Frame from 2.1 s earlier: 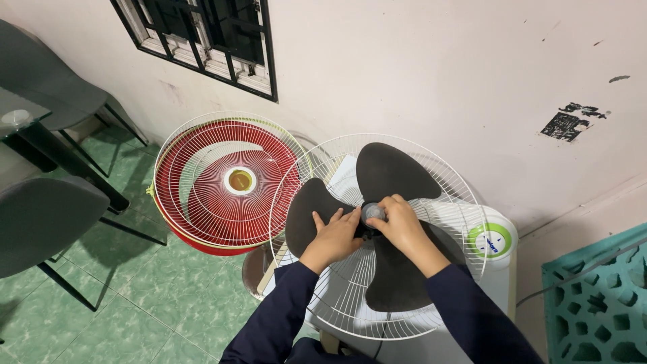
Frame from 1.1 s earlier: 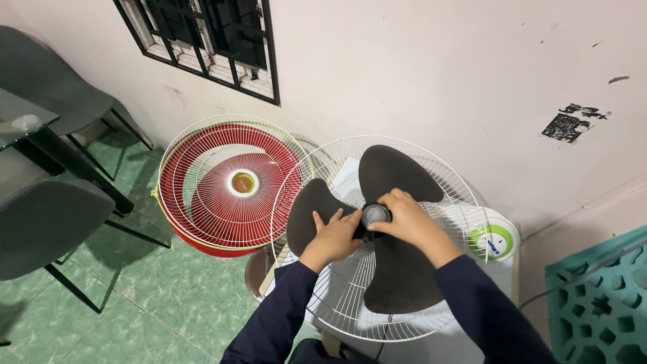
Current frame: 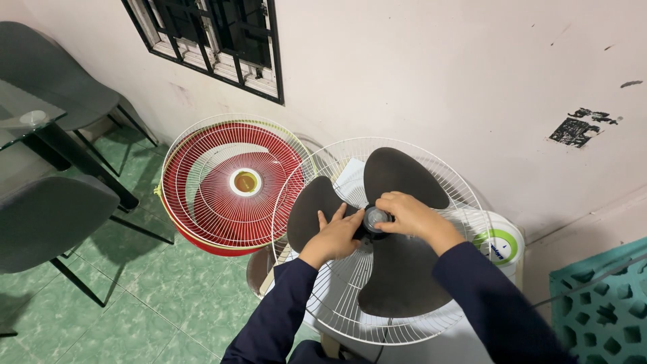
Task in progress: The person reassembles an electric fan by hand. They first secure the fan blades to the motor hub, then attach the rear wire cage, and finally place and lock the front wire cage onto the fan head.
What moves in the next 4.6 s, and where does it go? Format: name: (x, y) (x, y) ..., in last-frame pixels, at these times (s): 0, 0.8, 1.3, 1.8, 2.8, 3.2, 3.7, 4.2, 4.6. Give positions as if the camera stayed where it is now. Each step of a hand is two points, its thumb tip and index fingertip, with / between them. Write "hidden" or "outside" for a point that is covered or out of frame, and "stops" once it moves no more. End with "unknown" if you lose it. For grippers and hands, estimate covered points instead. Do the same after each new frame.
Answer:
grey round blade cap: (376, 219) (374, 222) (380, 222) (370, 223) (368, 232) stops
fan head with white rear wire cage: (381, 241) (381, 241) (385, 230) (379, 217) (403, 213) stops
lime green plastic locking ring: (238, 187) (238, 187) (238, 187) (238, 187) (238, 187) (254, 196) (245, 178) (224, 174) (203, 123)
left hand: (356, 246)/(362, 209) (316, 231)/(304, 196) (281, 220)/(277, 196) (281, 208)/(277, 186) (259, 225)/(256, 215) (211, 218)/(195, 212) (206, 190)/(202, 191) (189, 177)/(185, 175) (156, 167)/(150, 162)
right hand: (377, 227)/(387, 214) (469, 225)/(482, 211) (483, 238)/(484, 223) (468, 253)/(478, 240) (403, 237)/(408, 228) (272, 244)/(267, 230) (251, 246)/(246, 242) (242, 233)/(246, 247) (239, 214)/(240, 219)

